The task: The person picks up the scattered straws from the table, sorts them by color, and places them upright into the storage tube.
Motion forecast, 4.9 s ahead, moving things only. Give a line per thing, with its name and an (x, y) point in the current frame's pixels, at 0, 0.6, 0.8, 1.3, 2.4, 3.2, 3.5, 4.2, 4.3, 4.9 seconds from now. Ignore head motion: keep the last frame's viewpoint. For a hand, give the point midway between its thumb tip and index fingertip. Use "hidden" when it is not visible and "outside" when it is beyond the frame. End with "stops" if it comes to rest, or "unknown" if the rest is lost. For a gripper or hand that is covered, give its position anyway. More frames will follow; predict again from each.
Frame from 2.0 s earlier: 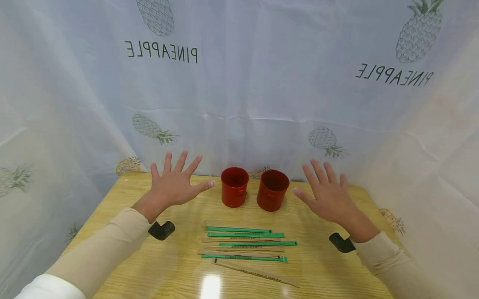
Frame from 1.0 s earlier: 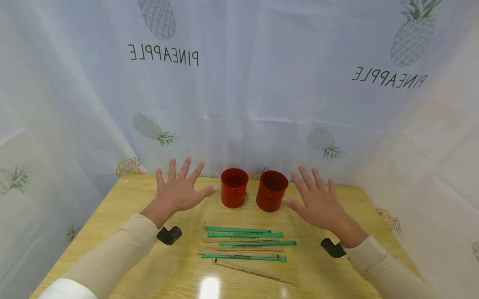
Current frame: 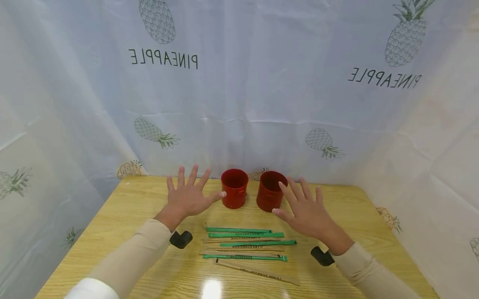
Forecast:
left hand: (215, 182) (222, 185) (224, 186) (228, 184) (229, 176) stops
right hand: (278, 198) (271, 205) (267, 209) (258, 219) (259, 227) (256, 224) (253, 225) (248, 232) stops

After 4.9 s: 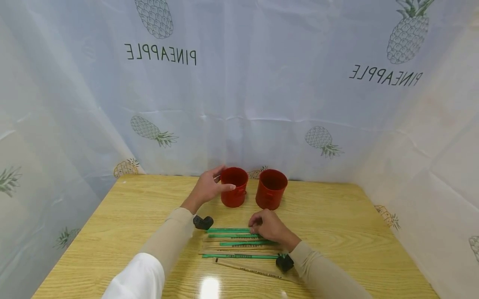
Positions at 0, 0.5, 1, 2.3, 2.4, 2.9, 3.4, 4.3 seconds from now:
green wrapped straw: (239, 230) (240, 228) (248, 207) (251, 165) (250, 163) (246, 156) (241, 152) (222, 170)
right hand: (249, 232) (253, 233) (256, 220) (250, 182) (249, 181) (244, 172) (239, 167) (228, 183)

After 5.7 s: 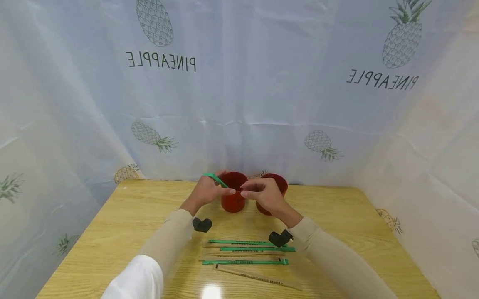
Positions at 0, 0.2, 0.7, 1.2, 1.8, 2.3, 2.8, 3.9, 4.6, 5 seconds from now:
green wrapped straw: (247, 243) (247, 243) (247, 243) (247, 243) (247, 243) (246, 243) (246, 243) (252, 208) (250, 186) (244, 175)
right hand: (241, 192) (244, 197) (258, 218) (268, 233) (265, 239) (263, 243) (263, 246) (265, 226) (258, 208) (250, 196)

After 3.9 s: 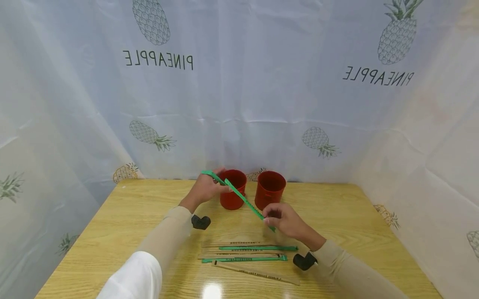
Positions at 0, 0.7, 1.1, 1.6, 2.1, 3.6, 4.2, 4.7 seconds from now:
green wrapped straw: (250, 205) (248, 183) (242, 172) (236, 157) (222, 154) (223, 179) stops
right hand: (263, 222) (256, 205) (249, 193) (241, 180) (227, 174) (255, 211) (271, 242) (274, 249)

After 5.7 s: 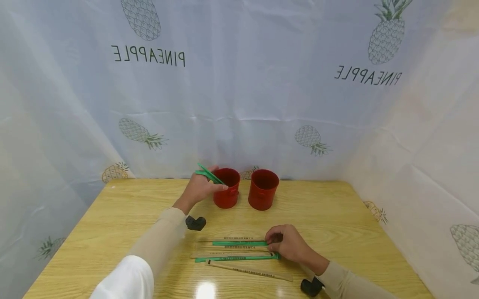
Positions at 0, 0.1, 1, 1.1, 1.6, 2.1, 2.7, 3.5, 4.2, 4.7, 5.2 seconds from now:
green wrapped straw: (251, 243) (251, 244) (253, 225) (254, 216) (254, 189) (241, 163) (224, 150) (217, 181) stops
right hand: (266, 248) (265, 248) (266, 236) (265, 230) (257, 208) (242, 183) (225, 167) (230, 182) (246, 227) (256, 250) (259, 261)

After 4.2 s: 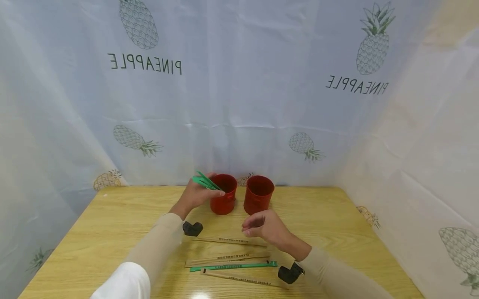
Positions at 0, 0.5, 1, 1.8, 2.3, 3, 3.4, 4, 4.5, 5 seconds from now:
green wrapped straw: (234, 267) (234, 267) (234, 266) (238, 264) (245, 231) (243, 188) (235, 173) (221, 156) (211, 166) (213, 183)
right hand: (242, 232) (252, 256) (255, 268) (260, 267) (259, 249) (249, 213) (239, 197) (224, 177) (219, 184) (219, 184)

